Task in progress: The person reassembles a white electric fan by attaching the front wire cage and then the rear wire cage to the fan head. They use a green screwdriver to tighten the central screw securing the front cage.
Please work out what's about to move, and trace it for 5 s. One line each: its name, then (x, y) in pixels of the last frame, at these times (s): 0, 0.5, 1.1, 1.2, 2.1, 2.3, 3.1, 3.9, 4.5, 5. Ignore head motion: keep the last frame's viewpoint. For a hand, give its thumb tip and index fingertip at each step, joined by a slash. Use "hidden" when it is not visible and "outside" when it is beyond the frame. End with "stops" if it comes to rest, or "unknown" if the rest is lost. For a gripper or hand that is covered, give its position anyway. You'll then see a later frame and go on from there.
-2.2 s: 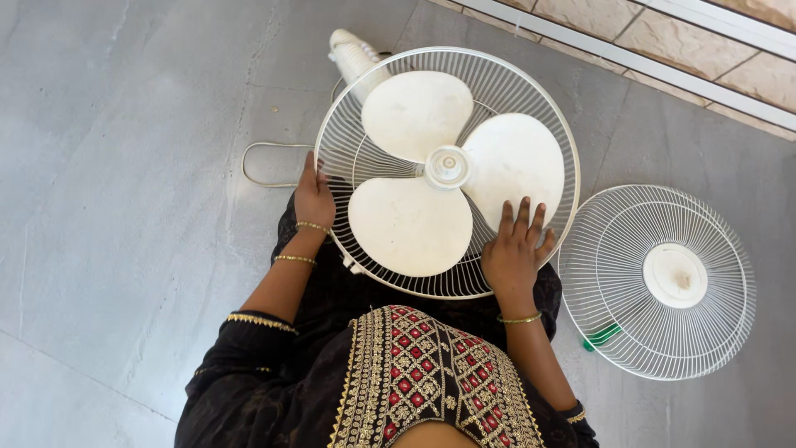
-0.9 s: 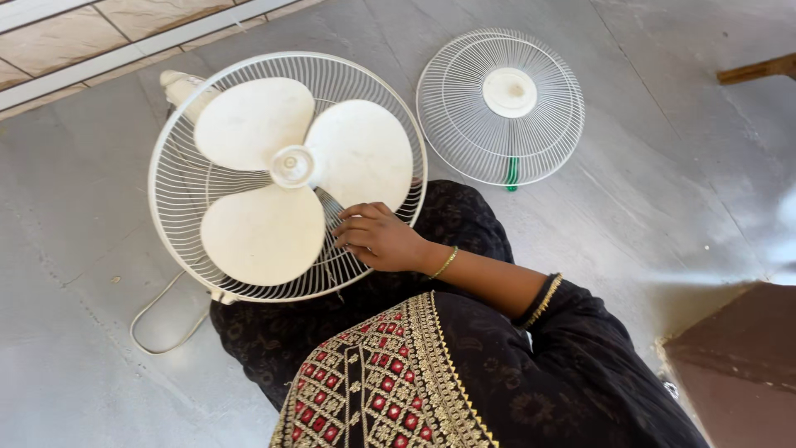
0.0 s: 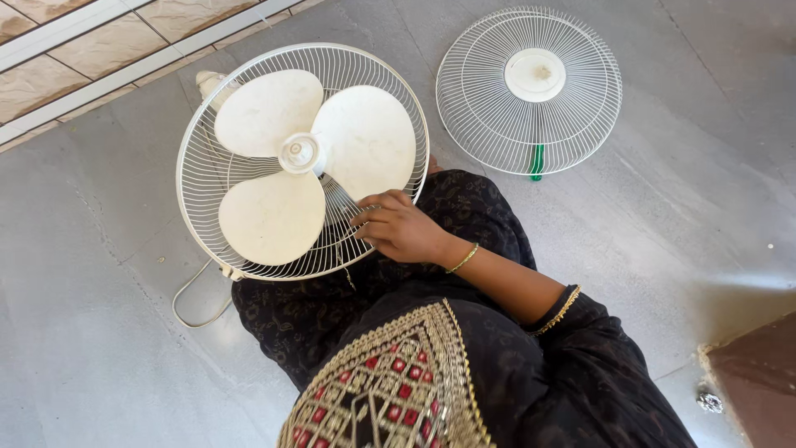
white electric fan: (301, 157) (285, 146) (278, 154) (274, 155) (274, 177) (266, 181) (234, 169) (234, 169) (234, 169) (266, 176)
white front wire cage: (531, 85) (531, 85) (523, 87) (521, 89) (542, 117) (543, 108) (508, 113) (524, 92) (346, 106) (293, 155)
left hand: (239, 320)/(206, 295) (178, 296)/(140, 284) (305, 225)/(273, 204) (306, 227)/(274, 205) (321, 231)/(287, 209) (317, 233)/(282, 212) (436, 150)/(403, 121) (450, 80)/(474, 80) (166, 229)/(191, 217) (155, 257)/(179, 245)
right hand: (369, 243)/(359, 238) (521, 171)/(556, 158) (504, 171)/(564, 161) (503, 174)/(563, 161) (528, 189)/(560, 175) (541, 182)/(564, 167) (565, 171)/(588, 159) (588, 202)/(588, 200) (478, 120)/(492, 66) (395, 123)/(402, 101)

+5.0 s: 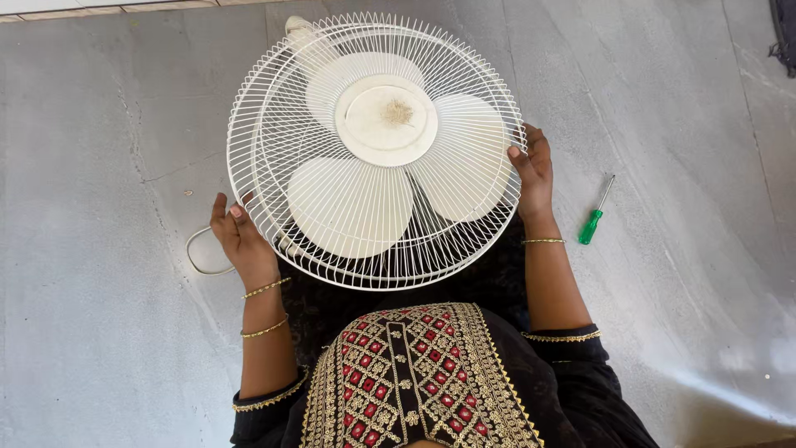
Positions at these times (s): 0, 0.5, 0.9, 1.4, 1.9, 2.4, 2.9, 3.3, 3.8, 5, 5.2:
white electric fan: (379, 164) (376, 156) (375, 155) (384, 153) (387, 167) (386, 165) (391, 134) (381, 117) (399, 101) (402, 93) (402, 91)
white front wire cage: (381, 139) (380, 140) (383, 138) (392, 137) (399, 152) (397, 148) (411, 104) (403, 82) (420, 62) (419, 57) (419, 55)
left hand: (233, 206)/(251, 198) (237, 204)/(235, 189) (239, 197)/(234, 180) (256, 195)/(249, 176) (255, 198)/(252, 176) (251, 197)/(264, 187) (338, 186)/(337, 165) (355, 142)/(339, 146) (390, 82)/(342, 37) (425, 117)/(418, 108) (429, 120)/(420, 109)
right hand: (510, 148)/(517, 125) (508, 153)/(520, 129) (506, 155)/(510, 134) (520, 146)/(527, 122) (538, 136)/(533, 141) (522, 144)/(530, 146) (423, 181)/(426, 145) (406, 120)/(423, 101) (426, 51)/(454, 57) (427, 47)/(441, 48) (428, 50)/(441, 46)

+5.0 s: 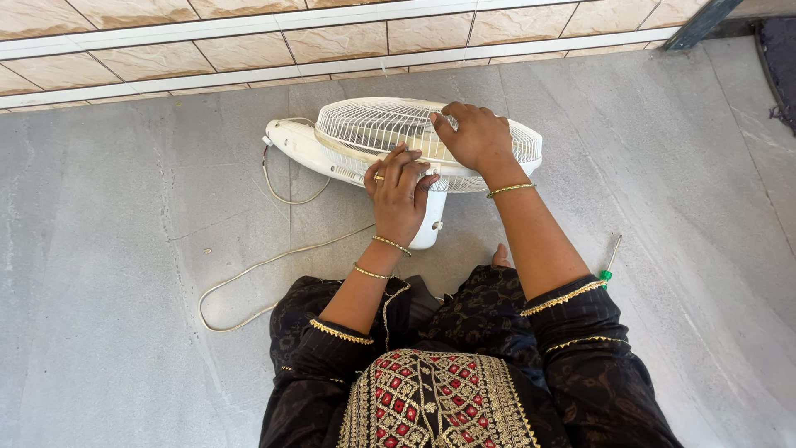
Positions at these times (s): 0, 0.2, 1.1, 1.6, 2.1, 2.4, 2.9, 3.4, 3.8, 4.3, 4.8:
white electric fan: (410, 157) (411, 155) (407, 158) (409, 156) (411, 157) (403, 156) (399, 166) (377, 197) (384, 199) (415, 219) (435, 208)
white front wire cage: (427, 126) (426, 124) (424, 123) (424, 122) (426, 123) (422, 121) (411, 140) (377, 179) (384, 184) (429, 205) (465, 184)
left hand: (432, 176)/(426, 169) (437, 179)/(427, 169) (433, 198)/(428, 123) (434, 188)/(425, 121) (435, 186)/(423, 127) (437, 188)/(428, 128) (437, 224)/(420, 167) (389, 306)/(368, 265) (249, 204)/(242, 201) (290, 186)/(312, 188) (351, 172)/(353, 160)
right hand: (433, 118)/(446, 117) (434, 120)/(446, 116) (437, 120)/(446, 116) (430, 112)/(443, 116) (428, 116)/(437, 116) (448, 112)/(451, 112) (443, 169)/(446, 150) (407, 214)/(422, 221) (402, 246)/(400, 209) (485, 190)/(490, 209) (368, 215)/(390, 166)

